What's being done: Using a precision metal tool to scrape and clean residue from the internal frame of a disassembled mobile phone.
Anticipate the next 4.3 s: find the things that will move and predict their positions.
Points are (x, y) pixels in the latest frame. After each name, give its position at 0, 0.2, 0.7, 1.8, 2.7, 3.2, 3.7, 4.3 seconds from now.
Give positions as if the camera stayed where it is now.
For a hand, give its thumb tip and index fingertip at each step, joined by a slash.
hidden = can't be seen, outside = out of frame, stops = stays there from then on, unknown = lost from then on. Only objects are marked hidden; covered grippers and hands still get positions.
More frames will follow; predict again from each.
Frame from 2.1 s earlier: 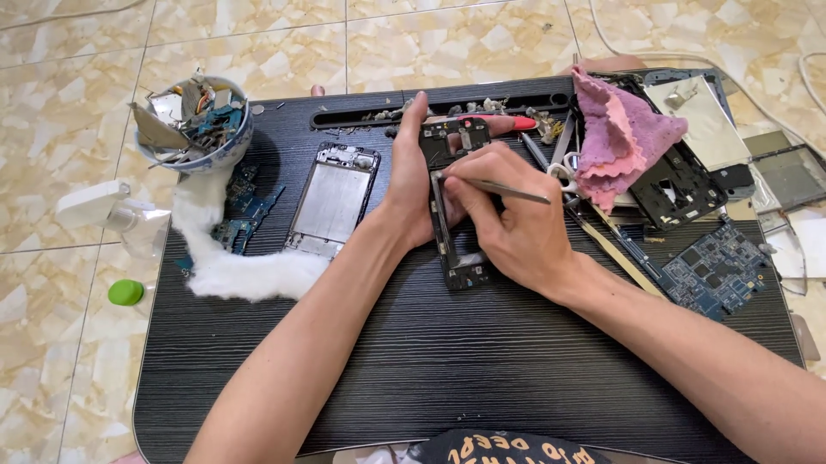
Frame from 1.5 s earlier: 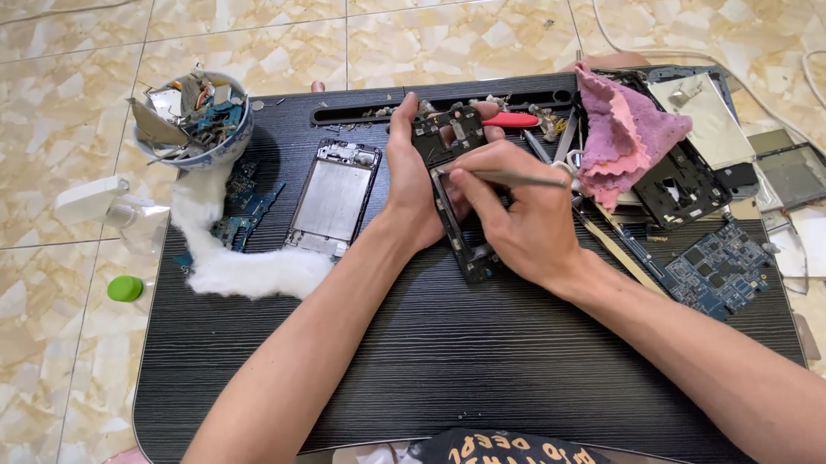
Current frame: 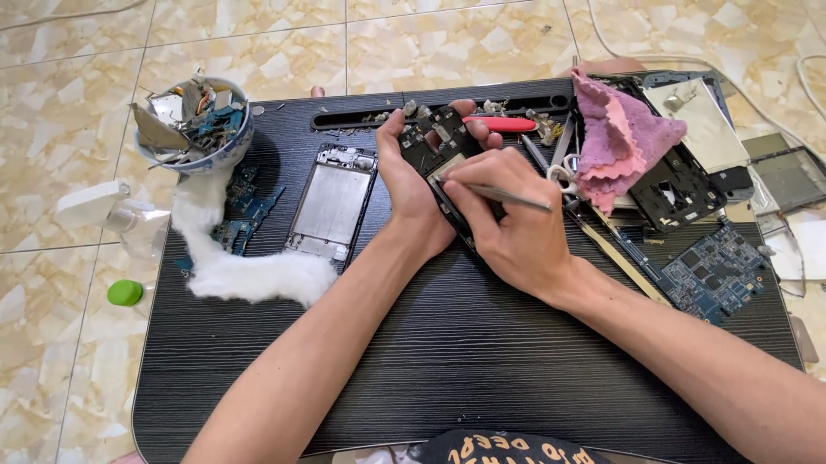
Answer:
metal tweezers: (497, 195) (510, 184) (497, 194) (511, 178) (517, 169) (509, 178) (513, 176) (517, 168)
right hand: (451, 188)/(449, 184) (460, 179)/(464, 172) (449, 188)/(447, 183) (464, 170)/(467, 164) (471, 168)/(470, 160) (465, 171)/(468, 165) stops

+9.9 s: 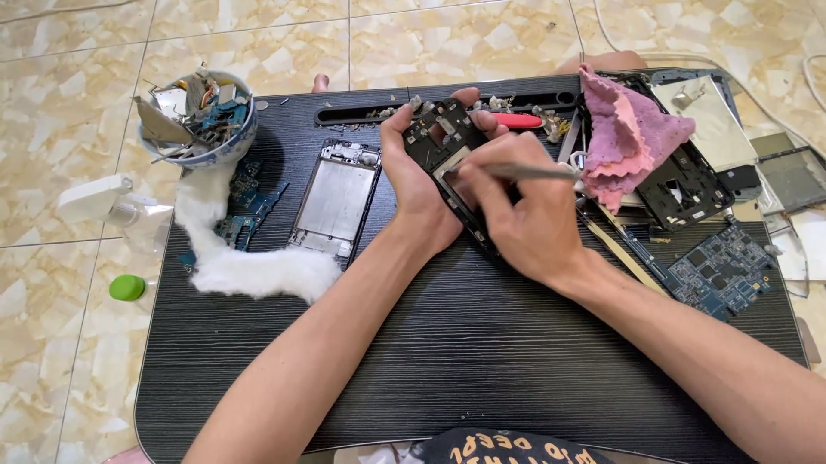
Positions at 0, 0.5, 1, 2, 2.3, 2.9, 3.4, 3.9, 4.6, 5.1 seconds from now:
metal tweezers: (514, 171) (521, 163) (520, 168) (520, 167) (512, 179) (503, 207) (505, 205) (506, 206) (510, 203) (513, 201)
right hand: (465, 173)/(469, 165) (474, 167)/(474, 160) (471, 169)/(472, 166) (471, 168)/(472, 165) (461, 180)/(462, 175) (460, 190)/(473, 196) (461, 188)/(478, 196) (459, 195)/(469, 198) (465, 188)/(476, 194) (466, 186)/(474, 191)

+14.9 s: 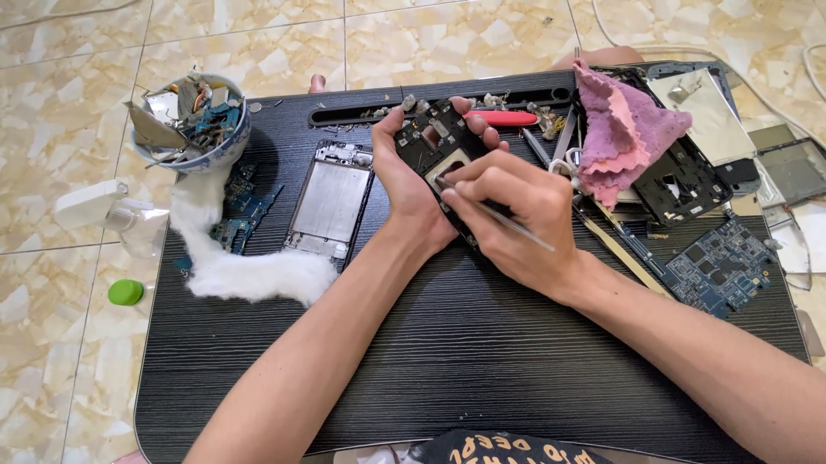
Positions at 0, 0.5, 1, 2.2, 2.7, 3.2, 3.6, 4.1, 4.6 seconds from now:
metal tweezers: (498, 217) (496, 221) (497, 221) (501, 203) (498, 206) (508, 201) (502, 209) (489, 217) (490, 214)
left hand: (399, 111)/(456, 105) (398, 113)/(455, 106) (398, 113)/(457, 106) (397, 109)/(455, 103) (396, 108)/(455, 100) (400, 100)/(466, 99) (404, 91)/(477, 97) (409, 94)/(476, 107) (408, 98)/(473, 109)
right hand: (451, 194)/(460, 201) (450, 199)/(452, 199) (452, 201)/(456, 200) (455, 189)/(462, 188) (452, 184)/(461, 187) (454, 188)/(458, 182) (454, 191)/(460, 182) (446, 200)/(462, 205) (448, 195)/(470, 202)

